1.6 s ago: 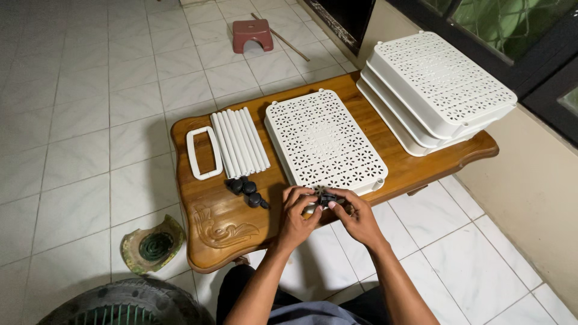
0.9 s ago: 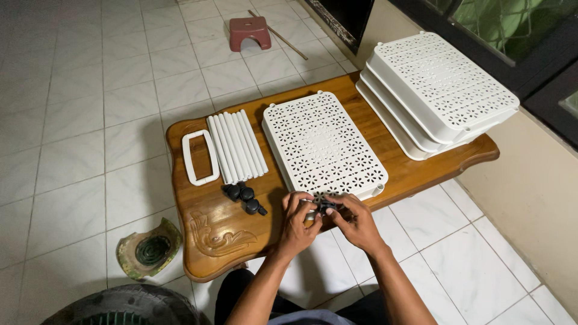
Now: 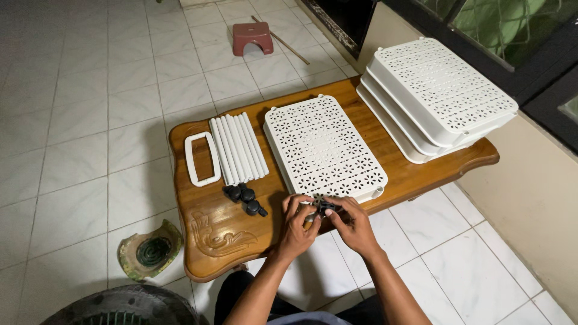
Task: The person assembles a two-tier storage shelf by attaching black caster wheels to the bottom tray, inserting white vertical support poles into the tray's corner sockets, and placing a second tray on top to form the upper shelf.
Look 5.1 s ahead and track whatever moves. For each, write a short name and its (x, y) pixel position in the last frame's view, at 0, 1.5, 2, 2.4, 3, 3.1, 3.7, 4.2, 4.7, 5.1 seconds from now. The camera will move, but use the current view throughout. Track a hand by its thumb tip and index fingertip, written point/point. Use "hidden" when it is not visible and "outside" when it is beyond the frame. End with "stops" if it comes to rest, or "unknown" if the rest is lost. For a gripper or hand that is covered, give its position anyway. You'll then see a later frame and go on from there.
black caster wheel: (254, 208) (261, 201) (305, 198) (356, 182) (385, 179) (384, 180) (376, 178) (377, 180) (377, 181) (375, 175)
left hand: (317, 216)/(315, 211) (265, 209)/(256, 197) (301, 207)/(296, 184) (347, 191)/(352, 173) (375, 184)/(379, 173) (374, 185)/(378, 174) (372, 186)/(375, 173) (376, 187)/(379, 172) (373, 189)/(374, 176) (374, 187)/(373, 168)
right hand: (327, 212)/(325, 198) (311, 216)/(314, 205) (304, 211)/(307, 186) (355, 193)/(358, 176) (389, 189)/(391, 173) (388, 189)/(390, 172) (385, 182)/(381, 175) stops

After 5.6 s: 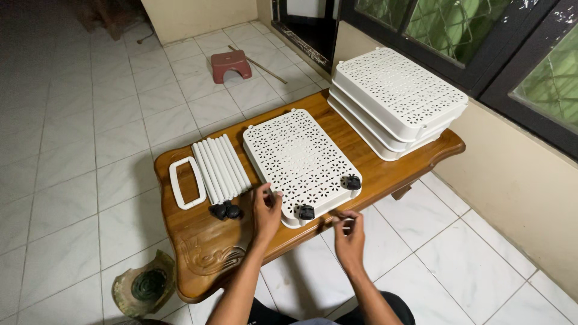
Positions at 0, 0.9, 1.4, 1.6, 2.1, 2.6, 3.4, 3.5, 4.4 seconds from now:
white perforated tray: (301, 164) (312, 166) (321, 174) (321, 171) (325, 175) (317, 177) (299, 170) (297, 171) (307, 169)
black caster wheel: (304, 212) (342, 210) (380, 210) (381, 207) (395, 209) (399, 183) (354, 126) (348, 122) (317, 108)
black caster wheel: (350, 182) (373, 171) (384, 162) (385, 159) (388, 157) (369, 133) (308, 107) (301, 108) (271, 113)
left hand: (280, 193)/(269, 183) (282, 198)/(262, 185) (269, 175)/(250, 164) (271, 177)/(250, 165) (265, 176)/(255, 173) (256, 187)/(264, 189) (295, 212)/(277, 203) (297, 214)/(280, 205) (273, 193)/(260, 190)
right hand: (335, 217)/(342, 211) (333, 217)/(345, 205) (370, 217)/(376, 203) (370, 213)/(379, 201) (383, 212)/(385, 208) (395, 192)/(393, 185) (320, 193)/(340, 186) (323, 190)/(339, 182) (347, 176)/(348, 164)

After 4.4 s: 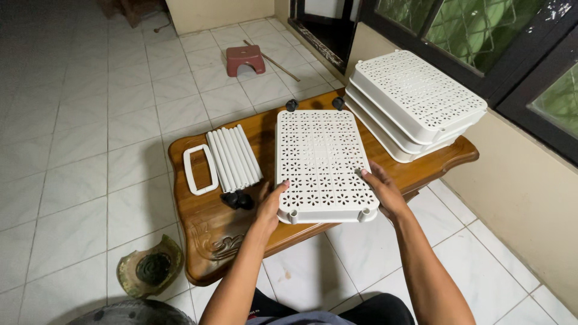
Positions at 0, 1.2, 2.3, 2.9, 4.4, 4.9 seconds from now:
white perforated tray: (323, 162) (319, 155) stops
black caster wheel: (339, 103) (327, 99) stops
black caster wheel: (245, 201) (245, 201) (259, 207) (296, 192) (301, 189) (302, 192)
left hand: (287, 184)/(273, 180) (287, 173)/(278, 166) (262, 216)/(259, 198) (295, 194)/(295, 186) (300, 199)/(300, 184) (300, 202)/(300, 188)
right hand: (363, 171)/(363, 161) (353, 176)/(362, 163) (335, 212)/(343, 202) (295, 205)/(299, 183) (307, 195)/(303, 183) (308, 197)/(302, 185)

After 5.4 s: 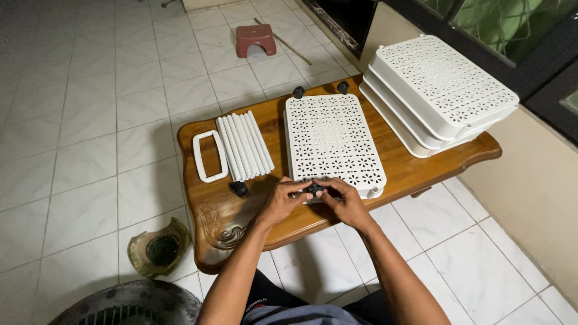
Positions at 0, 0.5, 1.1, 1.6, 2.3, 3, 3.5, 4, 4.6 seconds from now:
black caster wheel: (238, 188) (238, 188) (238, 188) (237, 195) (266, 194) (301, 184) (361, 177) (389, 182) (384, 186)
left hand: (310, 200)/(310, 186) (312, 197)/(301, 190) (259, 193)/(244, 186) (248, 197)/(237, 185) (272, 190)/(270, 185) (296, 184)/(296, 177) (351, 179)/(350, 166) (374, 183)/(378, 172) (372, 188)/(375, 178)
right hand: (319, 196)/(313, 182) (319, 190)/(315, 180) (328, 190)/(329, 181) (298, 221)/(301, 216) (282, 213)/(286, 185) (305, 190)/(308, 170) (363, 183)/(364, 164) (385, 188)/(386, 171) (383, 194)/(382, 177)

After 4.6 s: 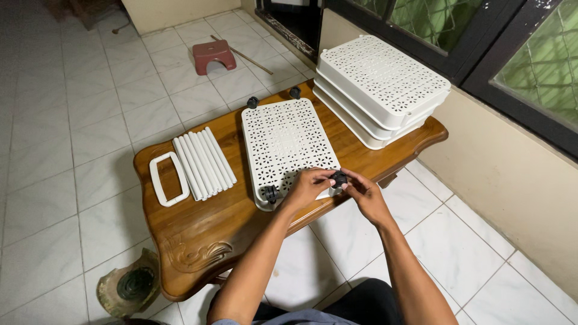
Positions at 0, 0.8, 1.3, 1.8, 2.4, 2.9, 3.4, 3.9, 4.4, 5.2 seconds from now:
white perforated tray: (289, 150) (289, 150) (289, 150) (290, 150) (291, 152) (303, 147) (302, 153) (307, 142) (296, 131) (291, 141)
black caster wheel: (294, 92) (294, 92) (294, 92) (293, 91) (292, 93) (294, 105) (297, 103) (299, 65) (253, 68) hidden
black caster wheel: (252, 102) (252, 102) (252, 102) (251, 101) (249, 103) (251, 117) (253, 113) (259, 99) (268, 102) hidden
black caster wheel: (270, 193) (270, 193) (270, 193) (269, 192) (270, 189) (272, 158) (273, 175) (272, 202) (295, 195) (332, 185)
black caster wheel: (339, 179) (340, 180) (339, 180) (336, 181) (342, 174) (360, 131) (359, 155) (354, 165) (309, 200) hidden
left hand: (334, 182)/(335, 172) (334, 187)/(335, 178) (335, 185)/(335, 174) (260, 186)/(250, 175) (262, 191)/(252, 176) (260, 188)/(248, 157) (257, 191)/(257, 164) (268, 198)/(261, 169) (253, 185)/(251, 176) (240, 195)/(240, 188)
right hand: (344, 186)/(341, 170) (344, 185)/(342, 174) (345, 185)/(343, 174) (345, 174)/(343, 168) (354, 167)/(345, 164) (378, 150)/(366, 139) (372, 148)/(358, 153) (359, 143)/(357, 133) (305, 170)/(316, 122) (271, 202)/(265, 151)

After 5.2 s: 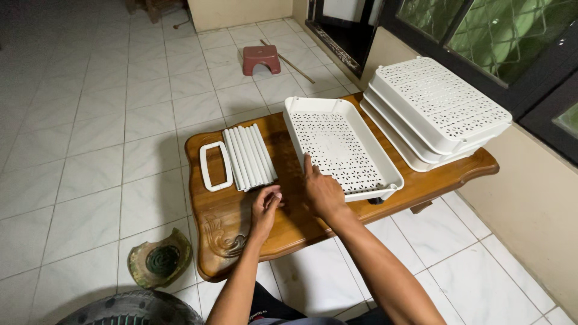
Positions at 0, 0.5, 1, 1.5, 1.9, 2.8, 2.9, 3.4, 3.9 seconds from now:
white perforated tray: (340, 150) (337, 153) (329, 152) stops
black caster wheel: (377, 200) (378, 198) (372, 200) (366, 203) (360, 210) stops
black caster wheel: hidden hidden (323, 212) (305, 208) stops
left hand: (279, 194)/(279, 188) (278, 195)/(278, 189) (300, 197)/(285, 177) (291, 184)/(283, 161) (288, 183)/(282, 161) (264, 175)/(251, 172) (264, 175)/(251, 170) (260, 173)/(255, 174) (270, 168)/(262, 167)
right hand: (310, 206)/(313, 155) (293, 195)/(301, 164) (380, 173)/(384, 155) (379, 182)/(383, 165) (379, 190)/(382, 173) stops

